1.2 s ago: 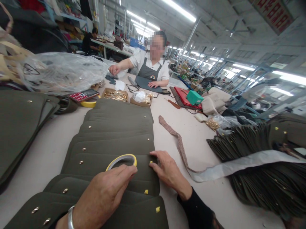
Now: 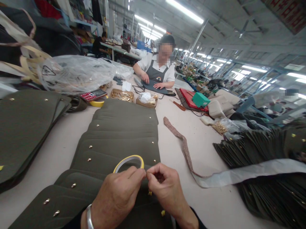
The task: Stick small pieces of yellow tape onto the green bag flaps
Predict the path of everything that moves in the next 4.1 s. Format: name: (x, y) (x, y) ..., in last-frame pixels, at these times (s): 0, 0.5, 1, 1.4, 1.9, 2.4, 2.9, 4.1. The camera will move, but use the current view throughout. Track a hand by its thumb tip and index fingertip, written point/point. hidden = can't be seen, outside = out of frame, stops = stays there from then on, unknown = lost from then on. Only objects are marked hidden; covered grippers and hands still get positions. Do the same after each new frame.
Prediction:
yellow tape roll: (129, 168) (127, 164) (127, 163) (123, 156) (128, 159) (127, 161) (125, 156) (125, 160)
small yellow tape piece: (146, 172) (151, 158) (147, 165) stops
left hand: (139, 179)/(145, 184) (135, 176)/(139, 179) (132, 175)/(138, 178) (133, 162)/(136, 166) (137, 168)/(144, 159) (136, 170)/(141, 170) (135, 166)/(136, 174) (134, 170)/(137, 173)
right hand: (150, 173)/(148, 177) (156, 161)/(155, 164) (161, 158)/(158, 159) (155, 159)/(151, 162) (154, 161)/(149, 161) (147, 169)/(141, 172) (142, 164)/(142, 166) (150, 151)/(150, 145)

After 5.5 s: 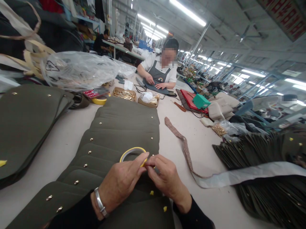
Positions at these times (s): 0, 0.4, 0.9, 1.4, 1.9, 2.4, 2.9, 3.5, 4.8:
yellow tape roll: (133, 158) (132, 158) (132, 158) (131, 158) (126, 152) (131, 154) (134, 157) (131, 153) (132, 154)
small yellow tape piece: hidden (147, 165) (152, 155) (152, 155) (152, 159) (151, 164) stops
left hand: (143, 169)/(147, 154) (140, 167)/(143, 173) (140, 171)/(142, 173) (138, 171)/(141, 173) (137, 158)/(138, 160) (139, 163)/(146, 156) (142, 166)/(147, 155) (142, 163)/(143, 166) (138, 165)/(141, 168)
right hand: (150, 166)/(144, 167) (149, 167)/(147, 171) (155, 156)/(154, 159) (157, 153)/(156, 149) (154, 154)/(152, 158) (158, 154)/(154, 153) (150, 164)/(144, 167) (155, 145)/(154, 148) (152, 145)/(150, 148)

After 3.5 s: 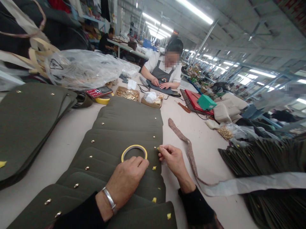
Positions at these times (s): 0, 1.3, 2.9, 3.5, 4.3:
yellow tape roll: (134, 156) (134, 157) (135, 158) (129, 151) (130, 152)
small yellow tape piece: (158, 149) hidden hidden (151, 168) (151, 168)
small yellow tape piece: hidden hidden (149, 163) (157, 154) hidden
left hand: (145, 167)/(146, 171) (141, 169)/(144, 172) (144, 166)/(148, 169) (139, 159)/(142, 160) (138, 162)/(142, 163)
right hand: (159, 148)/(158, 151) (156, 148)/(153, 151) (151, 167)/(149, 167) (158, 154)/(157, 156) (155, 161)/(152, 164)

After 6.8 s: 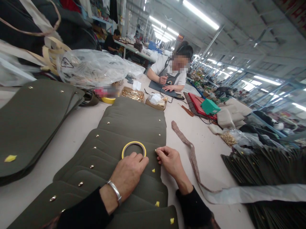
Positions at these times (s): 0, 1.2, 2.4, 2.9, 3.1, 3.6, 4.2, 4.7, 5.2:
yellow tape roll: (134, 153) (135, 153) (140, 156) (136, 155) (136, 154) (133, 151) (134, 150) (137, 153) (134, 154)
left hand: (140, 164)/(144, 167) (141, 162)/(146, 164) (149, 168)/(151, 170) (143, 167)/(145, 169) (144, 166)/(145, 169) (143, 162)/(145, 164) (145, 157)/(146, 160) (145, 160)/(151, 145) (144, 160)/(147, 161)
right hand: (158, 150)/(156, 153) (156, 157)/(153, 162) (159, 157)/(158, 160) (162, 154)/(160, 156) (162, 153)/(159, 154) (162, 156)/(159, 157) (159, 160)/(155, 161) (155, 159)/(150, 155) (153, 162)/(148, 164)

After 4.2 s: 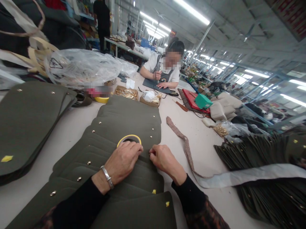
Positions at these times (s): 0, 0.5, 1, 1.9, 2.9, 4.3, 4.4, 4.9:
small yellow tape piece: hidden hidden (141, 150) (147, 137) hidden (144, 152) stops
small yellow tape piece: hidden hidden hidden hidden hidden (154, 142) (154, 143) (151, 150)
left hand: (140, 151)/(141, 153) (140, 152)/(144, 139) (139, 153)/(142, 154) (133, 154)/(138, 155) (136, 149)/(139, 150) (137, 151)/(139, 154) (138, 153)/(140, 156) (138, 155)/(140, 159)
right hand: (155, 152)/(151, 154) (149, 152)/(144, 148) (148, 154)/(144, 157) (152, 137)/(150, 137) (151, 147)/(149, 151) (156, 141)/(155, 142) (155, 141)/(155, 143) (153, 150)/(151, 153)

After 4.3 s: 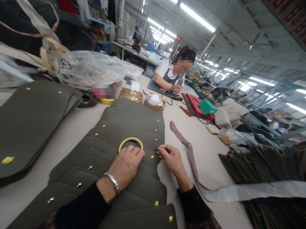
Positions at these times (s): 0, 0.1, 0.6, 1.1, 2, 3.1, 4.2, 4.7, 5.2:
small yellow tape piece: (158, 149) (158, 149) (154, 156) (154, 157) (153, 159) (153, 159) (153, 159) hidden hidden
left hand: (140, 158)/(142, 160) (141, 160)/(143, 163) (142, 162)/(143, 166) (141, 162)/(142, 166) (144, 160)/(150, 152) (145, 159)/(145, 162) (137, 158)/(142, 160) (138, 155)/(141, 156) (142, 156)/(146, 142)
right hand: (160, 147)/(159, 149) (159, 148)/(159, 149) (157, 157)/(154, 160) (159, 157)/(157, 159) (158, 153)/(154, 152) (156, 146)/(155, 148) (157, 143)/(155, 146) (156, 150)/(152, 155) (148, 155)/(143, 155)

